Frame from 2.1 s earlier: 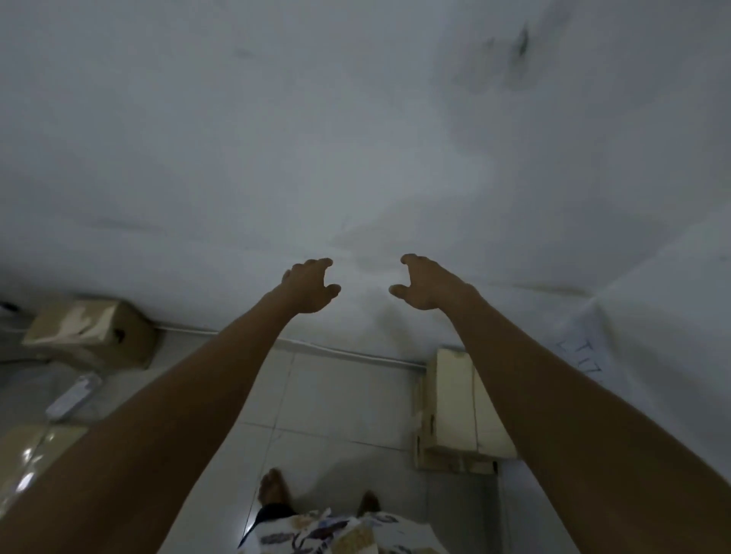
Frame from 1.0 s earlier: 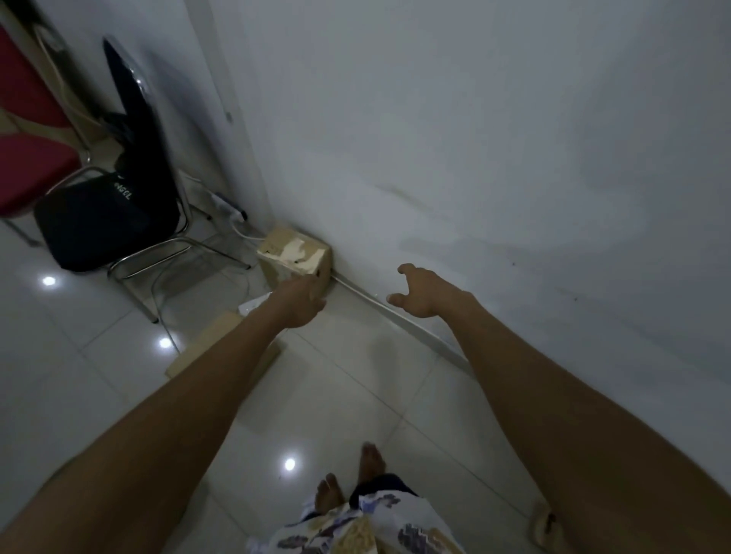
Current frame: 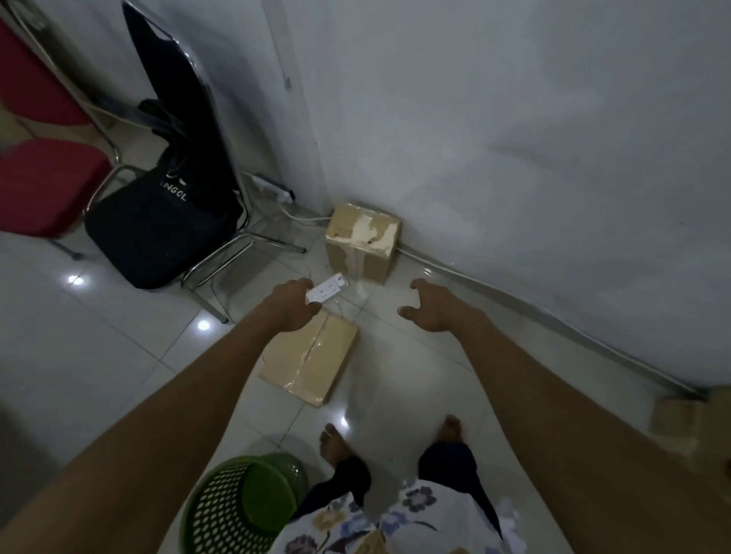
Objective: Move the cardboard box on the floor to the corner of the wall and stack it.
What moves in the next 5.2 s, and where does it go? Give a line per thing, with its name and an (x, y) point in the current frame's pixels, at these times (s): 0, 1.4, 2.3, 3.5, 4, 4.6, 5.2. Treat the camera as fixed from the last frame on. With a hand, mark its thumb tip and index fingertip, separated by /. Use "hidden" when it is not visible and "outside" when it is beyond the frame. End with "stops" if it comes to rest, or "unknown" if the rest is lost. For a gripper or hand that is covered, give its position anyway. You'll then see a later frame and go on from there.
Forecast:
plain cardboard box with shipping labels: (308, 355) (311, 350) (323, 345) (439, 243) (470, 232) (639, 321) outside
left hand: (319, 304)/(309, 284) (295, 322)/(287, 313) (304, 322)/(296, 322) (399, 186)/(385, 189) (431, 162)/(416, 173) (598, 226)/(562, 230) outside/(689, 270)
right hand: (397, 308)/(414, 283) (339, 337)/(358, 343) (353, 335)/(363, 352) (511, 232)/(525, 258) (552, 209)/(589, 245) outside outside

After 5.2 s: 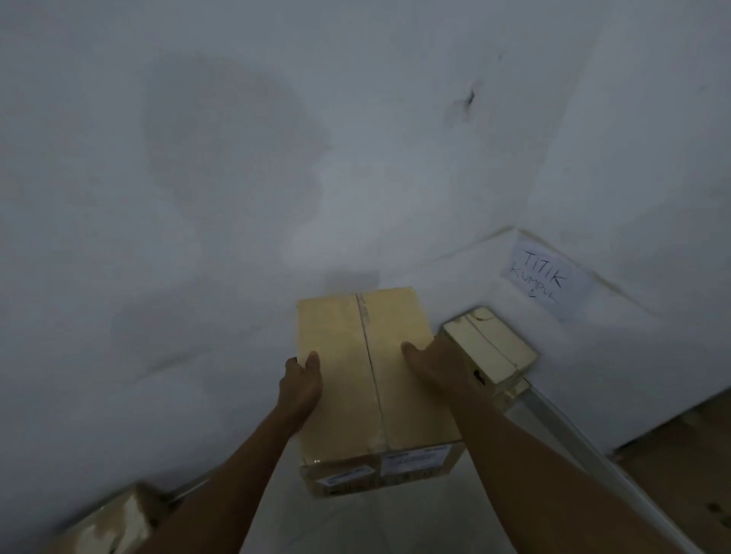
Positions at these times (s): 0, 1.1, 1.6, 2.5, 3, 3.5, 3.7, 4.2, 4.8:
plain cardboard box with shipping labels: (372, 383) (459, 325) (481, 308) (497, 328) (489, 337) (486, 346) (489, 340) (497, 337) (483, 332)
left hand: (312, 352)/(299, 360) (432, 279)/(416, 290) (457, 263)/(440, 274) (482, 291)/(468, 300) (474, 313)/(463, 317) (479, 321)/(465, 331) (479, 321)/(468, 326) (485, 320)/(475, 324) (471, 286)/(458, 287)
right hand: (403, 342)/(432, 339) (498, 281)/(527, 290) (521, 264)/(541, 272) (519, 293)/(535, 289) (509, 307)/(523, 295) (507, 322)/(517, 300) (511, 315)/(522, 292) (515, 311)/(525, 290) (501, 281)/(501, 265)

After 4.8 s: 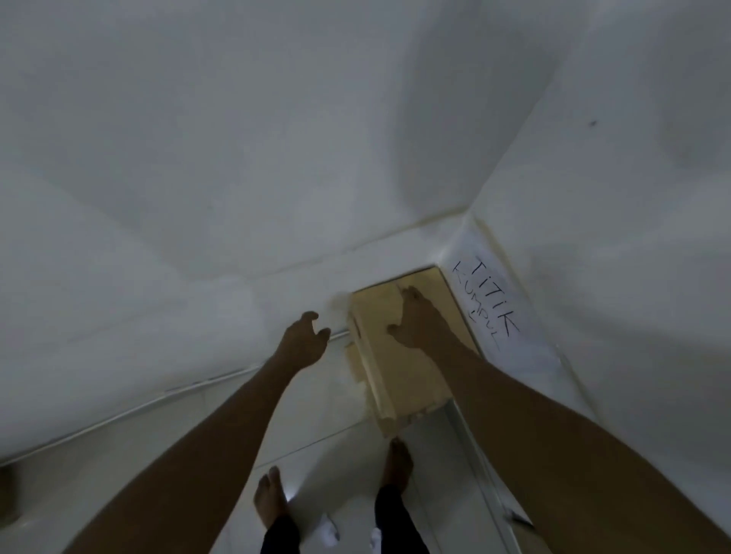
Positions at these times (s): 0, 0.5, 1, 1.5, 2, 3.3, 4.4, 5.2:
taped cardboard box with torn patches: (7, 493) (7, 493) (7, 493) (7, 493) (7, 493) (7, 493) (7, 493) outside
left hand: (328, 331)/(314, 318) (206, 317)/(203, 280) (11, 372)/outside outside outside outside outside outside
right hand: (388, 326)/(406, 286) (240, 311)/(272, 247) (149, 362)/(169, 271) outside outside outside outside outside

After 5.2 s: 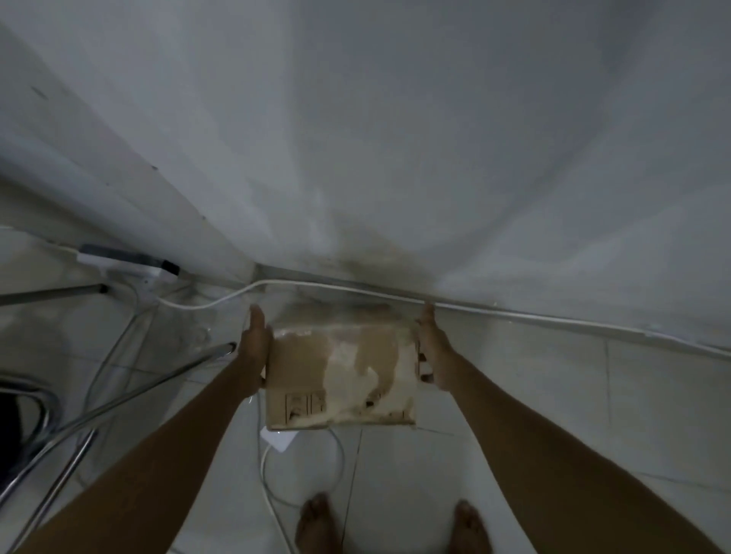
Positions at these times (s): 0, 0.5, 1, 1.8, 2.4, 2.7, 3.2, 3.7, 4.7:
taped cardboard box with torn patches: (342, 372) (368, 406) (431, 497) outside hidden hidden hidden hidden hidden
left hand: (255, 300)/(292, 332) (297, 424)/(291, 417) (392, 513)/(350, 487) unknown
right hand: (427, 297)/(411, 327) (440, 361)/(448, 391) (570, 434)/(571, 472) unknown

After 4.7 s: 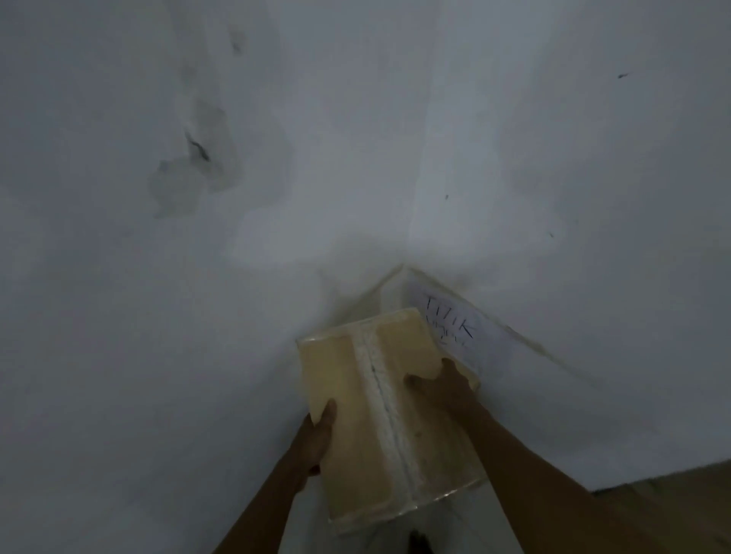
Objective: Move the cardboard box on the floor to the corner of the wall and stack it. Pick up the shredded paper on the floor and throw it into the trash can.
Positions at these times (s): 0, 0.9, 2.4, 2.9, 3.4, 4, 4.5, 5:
taped cardboard box with torn patches: (386, 417) (402, 363) (417, 371) (417, 371) hidden hidden hidden hidden
left hand: (331, 393)/(327, 408) (382, 366)/(376, 379) outside/(509, 534) outside outside unknown
right hand: (401, 372)/(440, 360) (414, 342)/(438, 312) outside outside unknown

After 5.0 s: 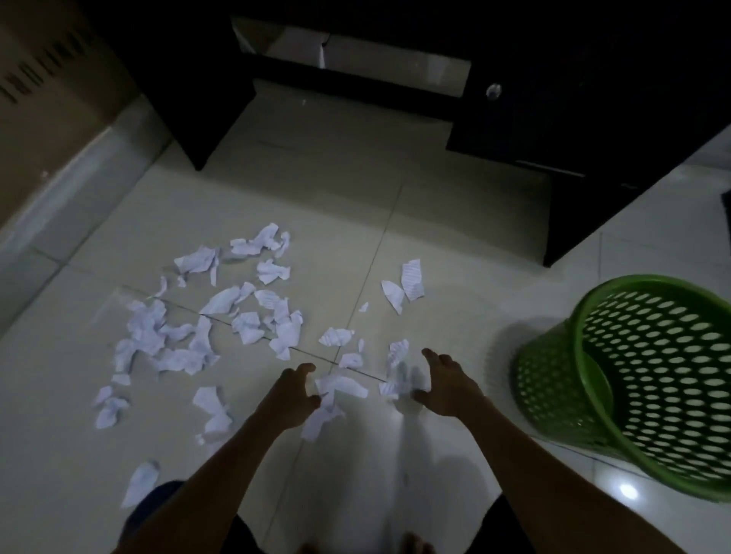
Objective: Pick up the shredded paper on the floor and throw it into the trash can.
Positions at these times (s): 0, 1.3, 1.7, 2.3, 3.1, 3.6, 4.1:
bunch of torn white paper scraps: (330, 400) (334, 397) (344, 380) (357, 356) (345, 376) (234, 406) (223, 415)
bunch of torn white paper scraps: (395, 370) (379, 374) (383, 358) (428, 352) (375, 355) (304, 335) (278, 339)
left hand: (321, 396)/(313, 365) (335, 390)/(327, 391) (339, 372)/(335, 378) (356, 356)/(354, 329) (334, 374)/(338, 375) (231, 410)/(228, 393) (227, 432)/(209, 398)
right hand: (408, 391)/(428, 347) (386, 374)/(387, 373) (391, 362)/(398, 366) (421, 369)/(439, 357) (374, 378)/(371, 353) (309, 346)/(302, 334) (285, 360)/(262, 322)

